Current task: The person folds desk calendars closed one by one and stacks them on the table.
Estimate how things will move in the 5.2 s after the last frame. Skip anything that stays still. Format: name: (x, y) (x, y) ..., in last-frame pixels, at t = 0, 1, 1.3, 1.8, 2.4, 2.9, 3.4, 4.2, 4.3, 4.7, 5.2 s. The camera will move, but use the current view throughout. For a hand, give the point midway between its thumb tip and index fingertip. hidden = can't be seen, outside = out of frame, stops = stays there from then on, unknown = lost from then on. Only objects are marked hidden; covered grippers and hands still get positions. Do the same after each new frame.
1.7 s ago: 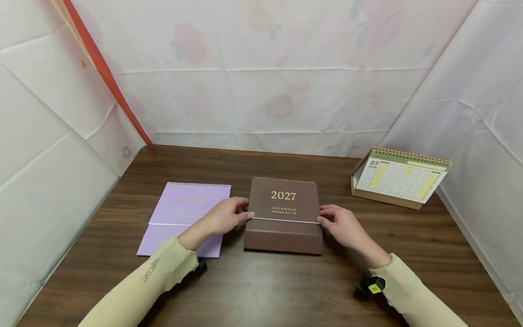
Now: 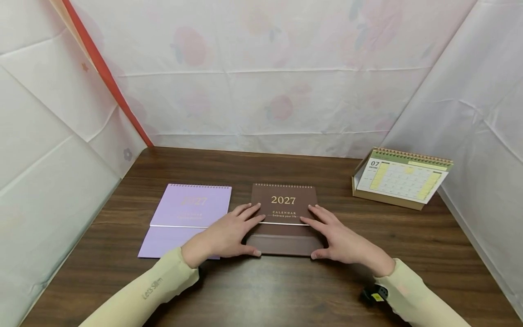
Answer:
left hand: (256, 234) (260, 238) (260, 238) (256, 228) (245, 221) (245, 218) (246, 214) (246, 215) (245, 214) (247, 210) (248, 205)
right hand: (299, 237) (296, 240) (295, 240) (300, 237) (310, 228) (313, 229) stops

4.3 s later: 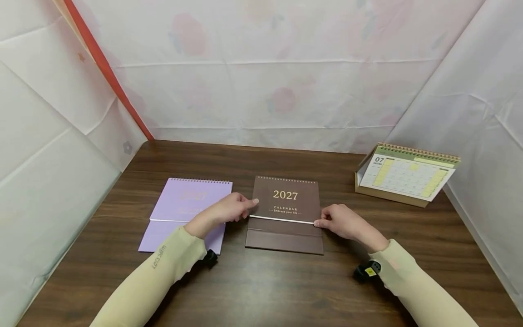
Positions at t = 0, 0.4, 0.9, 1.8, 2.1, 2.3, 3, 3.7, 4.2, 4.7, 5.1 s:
brown 2027 desk calendar: (285, 213) (286, 212) (286, 212) (281, 213) (269, 211) (254, 209) (221, 211) (203, 212) (192, 212) stops
left hand: (245, 209) (247, 205) (249, 200) (242, 199) (231, 197) (218, 193) (190, 202) (168, 200) (160, 204) (155, 197) (156, 195)
right hand: (314, 226) (316, 227) (315, 226) (312, 223) (301, 224) (285, 223) (250, 220) (232, 216) (221, 215) stops

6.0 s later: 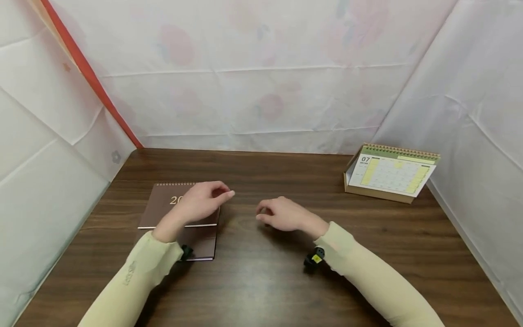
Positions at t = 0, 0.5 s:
left hand: (225, 194) (277, 188)
right hand: (249, 217) (314, 190)

